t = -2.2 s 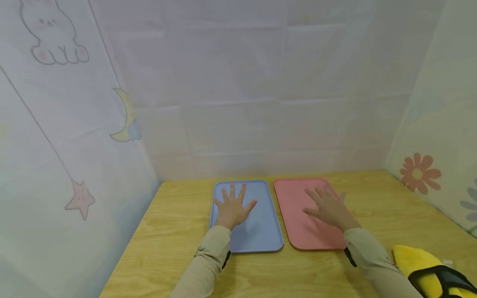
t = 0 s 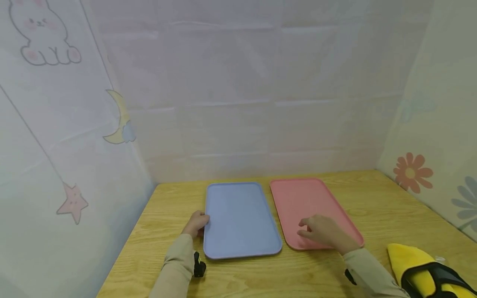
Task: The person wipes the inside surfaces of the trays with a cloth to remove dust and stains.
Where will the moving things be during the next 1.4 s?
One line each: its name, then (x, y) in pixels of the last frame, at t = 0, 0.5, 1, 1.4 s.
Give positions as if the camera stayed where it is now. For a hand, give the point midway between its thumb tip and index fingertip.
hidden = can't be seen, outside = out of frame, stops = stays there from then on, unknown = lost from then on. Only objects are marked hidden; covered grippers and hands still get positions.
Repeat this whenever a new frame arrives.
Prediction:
left hand: (212, 221) (212, 216) (212, 212) (211, 210)
right hand: (305, 233) (306, 238) (313, 243) (336, 242)

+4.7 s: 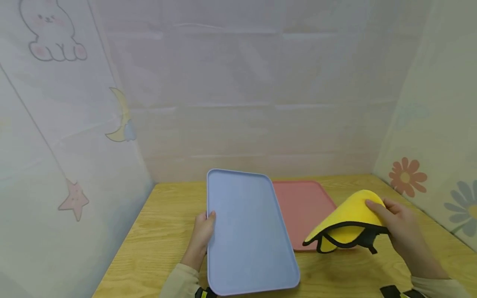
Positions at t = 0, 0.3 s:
yellow and black cleaning cloth: (350, 222) (336, 215)
right hand: (372, 204) (356, 192)

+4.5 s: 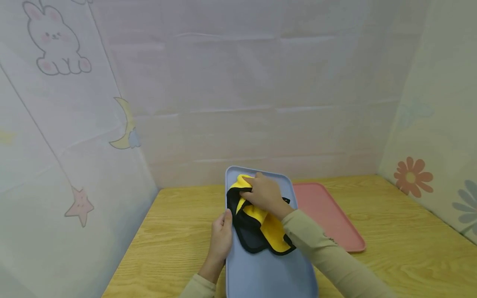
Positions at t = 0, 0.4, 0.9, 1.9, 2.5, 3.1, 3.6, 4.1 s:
blue plastic tray: (265, 232) (269, 231) (268, 232) (258, 230) (254, 229) (250, 232) (250, 233) (243, 233)
yellow and black cleaning cloth: (259, 215) (255, 220) (261, 217) (292, 219) (267, 219) (244, 224) (246, 226) (267, 226)
left hand: (238, 217) (240, 214) (239, 216) (230, 216) (227, 215) (224, 209) (224, 215) (215, 217)
right hand: (247, 188) (237, 194) (248, 192) (282, 193) (254, 192) (226, 197) (231, 200) (255, 203)

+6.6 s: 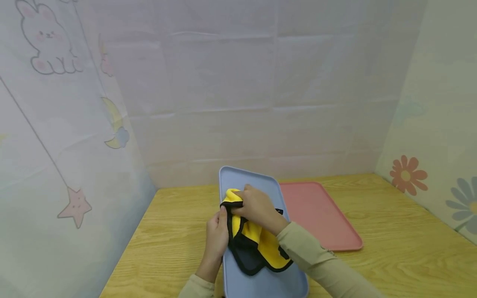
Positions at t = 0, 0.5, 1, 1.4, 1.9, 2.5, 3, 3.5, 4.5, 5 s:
blue plastic tray: (258, 233) (254, 232) (252, 229) (251, 228) (254, 230) (256, 230) (253, 228) stops
yellow and black cleaning cloth: (253, 233) (272, 233) (288, 235) (281, 235) (261, 241) (255, 243) (266, 242) (291, 241) (265, 243) (256, 248)
left hand: (233, 209) (228, 213) (227, 211) (226, 212) (228, 211) (230, 208) (225, 211) (221, 208) (222, 209) (226, 208)
right hand: (238, 208) (260, 210) (279, 213) (271, 213) (246, 216) (237, 219) (250, 219) (275, 219) (250, 220) (235, 225)

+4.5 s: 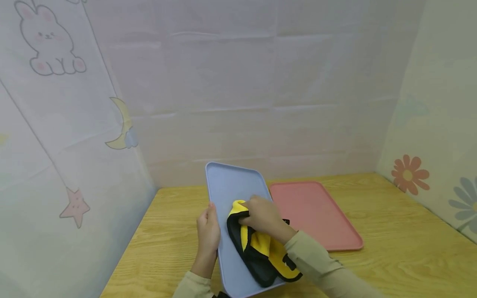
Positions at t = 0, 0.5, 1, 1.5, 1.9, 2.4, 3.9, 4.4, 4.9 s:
blue plastic tray: (247, 226) (248, 226) (245, 226) (240, 224) (239, 222) (239, 222) (235, 217) stops
yellow and black cleaning cloth: (262, 244) (253, 249) (258, 244) (279, 243) (286, 244) (269, 248) (261, 250) (286, 248) (287, 250)
left hand: (219, 210) (223, 209) (216, 211) (213, 210) (213, 209) (213, 210) (208, 209) stops
right hand: (247, 220) (232, 226) (240, 219) (265, 221) (274, 223) (255, 224) (241, 224) (268, 226) (271, 227)

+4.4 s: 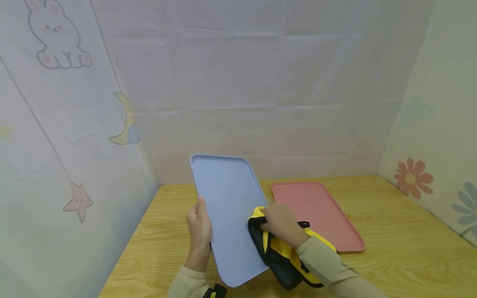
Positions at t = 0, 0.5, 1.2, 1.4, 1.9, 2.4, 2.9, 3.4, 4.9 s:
yellow and black cleaning cloth: (287, 248) (288, 250) (262, 254) (254, 256) (253, 256) (263, 255) (284, 257) (289, 259) (255, 267)
right hand: (270, 226) (273, 226) (246, 231) (238, 235) (231, 237) (243, 234) (271, 234) (276, 236) (232, 249)

